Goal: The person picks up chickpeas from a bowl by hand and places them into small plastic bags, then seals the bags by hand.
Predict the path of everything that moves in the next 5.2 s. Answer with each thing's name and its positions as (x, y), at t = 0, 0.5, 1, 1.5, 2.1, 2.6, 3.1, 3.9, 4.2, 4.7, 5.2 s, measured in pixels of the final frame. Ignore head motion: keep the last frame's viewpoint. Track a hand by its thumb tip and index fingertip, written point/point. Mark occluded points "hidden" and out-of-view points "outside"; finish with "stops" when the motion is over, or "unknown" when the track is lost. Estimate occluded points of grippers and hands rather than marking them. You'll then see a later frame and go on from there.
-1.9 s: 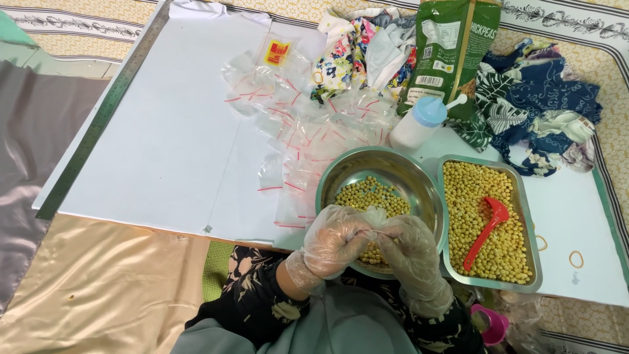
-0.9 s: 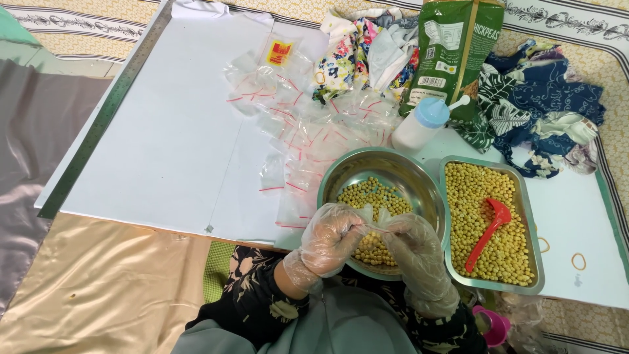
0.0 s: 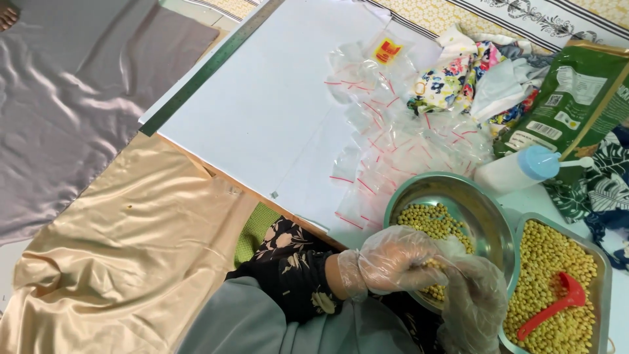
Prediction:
small zip bag of chickpeas: (433, 271) (432, 270) (370, 263) (292, 212) (289, 173) (289, 184) stops
left hand: (440, 278)/(442, 267) (428, 282)/(422, 269) (357, 268)/(364, 259) (299, 225)/(288, 193) (290, 185)/(282, 163) (316, 221)/(318, 206) (347, 241)/(359, 219) (364, 244)/(374, 234) (363, 241)/(373, 228) (366, 243)/(377, 225) (369, 244)/(376, 233)

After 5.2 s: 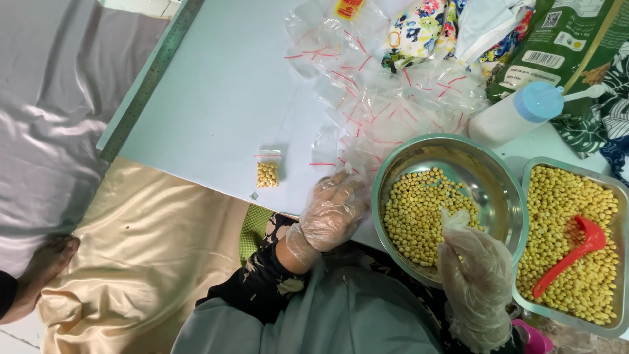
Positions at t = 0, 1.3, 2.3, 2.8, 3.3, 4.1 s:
small zip bag of chickpeas: hidden (449, 201) (455, 208) (478, 165) (467, 168) (443, 178)
left hand: (365, 211)/(370, 199) (459, 223)/(466, 182) (461, 211)/(471, 186) (494, 184)/(488, 140) (471, 185)/(470, 155) (452, 196)/(469, 152)
right hand: (442, 245)/(447, 233) (455, 222)/(460, 212) (460, 216)/(462, 207) (493, 160)/(489, 160) (467, 168)/(473, 161) (435, 243)/(411, 206)

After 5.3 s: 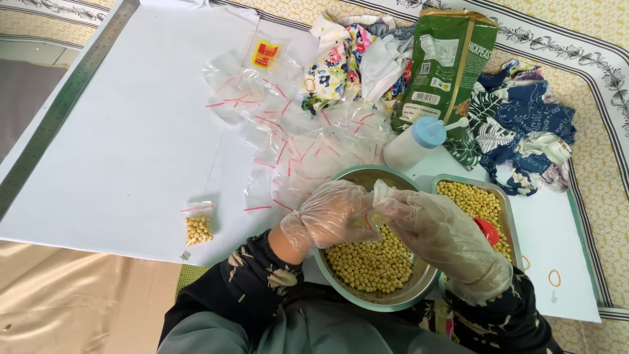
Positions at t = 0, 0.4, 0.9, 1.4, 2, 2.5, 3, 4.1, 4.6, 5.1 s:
left hand: (378, 237)/(365, 210) (370, 234)/(386, 196) (370, 235)/(387, 198) (367, 233)/(381, 204) (371, 239)/(381, 206) (370, 244)/(365, 217) (368, 244)/(380, 214) (366, 243)/(375, 210) (370, 245)/(363, 217) (364, 244)/(378, 212)
right hand: (385, 224)/(378, 213) (389, 237)/(384, 224) (369, 278)/(375, 253) (382, 274)/(376, 259) (396, 239)/(393, 233) (391, 232)/(381, 223) (392, 248)/(387, 233) (400, 236)/(394, 230) (374, 226)/(371, 213) (372, 271)/(376, 249)

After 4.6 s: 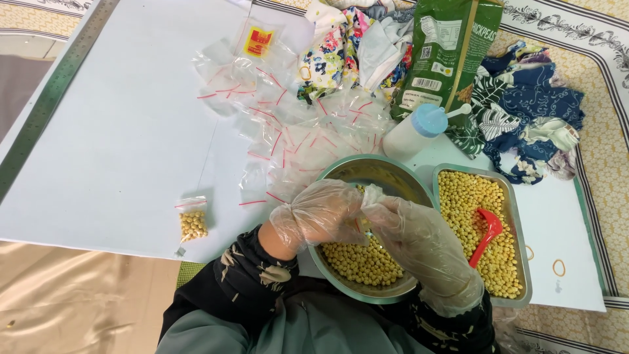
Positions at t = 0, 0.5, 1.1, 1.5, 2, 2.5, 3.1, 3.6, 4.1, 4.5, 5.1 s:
left hand: (365, 239)/(358, 210) (359, 239)/(373, 206) (354, 243)/(373, 211) (355, 244)/(371, 211) (356, 245)/(351, 222) (357, 243)/(373, 212) (356, 244)/(374, 211) (356, 245)/(360, 217) (356, 244)/(348, 222) (357, 230)/(374, 191) (354, 231)/(371, 201)
right hand: (369, 221)/(366, 208) (367, 265)/(371, 243) (353, 269)/(346, 262) (390, 243)/(386, 238) (375, 229)/(368, 226) (373, 260)/(377, 245) (358, 249)/(371, 267) (385, 235)/(375, 227) (373, 232)/(365, 225) (362, 263)/(349, 227) (359, 265)/(355, 260)

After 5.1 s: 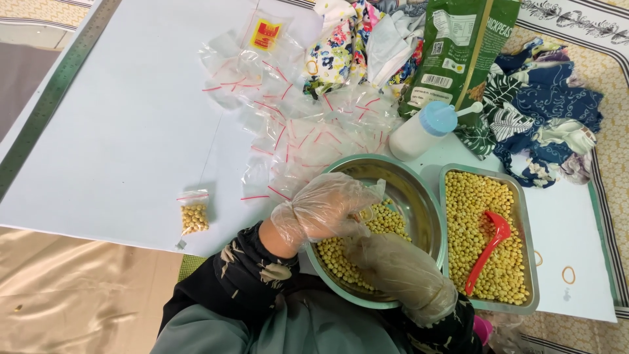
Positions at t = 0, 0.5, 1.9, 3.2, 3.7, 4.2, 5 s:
small zip bag of chickpeas: (364, 216) (364, 218) (372, 227) (379, 231) (380, 239) (376, 236) (370, 233)
left hand: (358, 229)/(376, 200) (362, 234)/(376, 205) (370, 246)/(374, 214) (371, 245)/(373, 237) (373, 248)/(373, 243) (364, 244)/(364, 240) (369, 250)/(370, 239)
right hand: (362, 264)/(358, 259) (395, 234)/(389, 226) (387, 234)/(387, 230) (376, 246)/(379, 231) (375, 251)/(379, 243) (376, 247)/(373, 234) (374, 244)/(376, 239)

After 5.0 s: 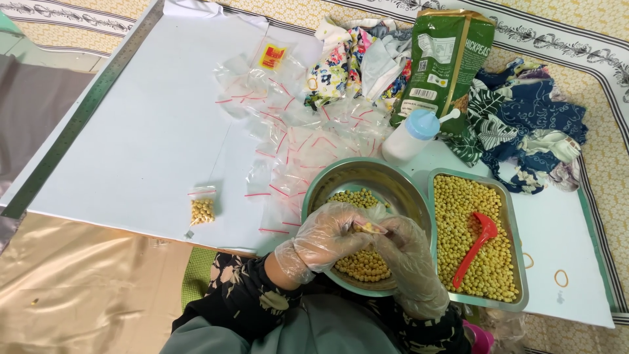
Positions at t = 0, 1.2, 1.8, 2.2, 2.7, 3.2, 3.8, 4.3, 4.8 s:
left hand: (365, 242)/(366, 231) (361, 239)/(355, 231) (363, 244)/(357, 235) (360, 241)/(356, 238) (361, 241)/(354, 234) (364, 247)/(360, 238) stops

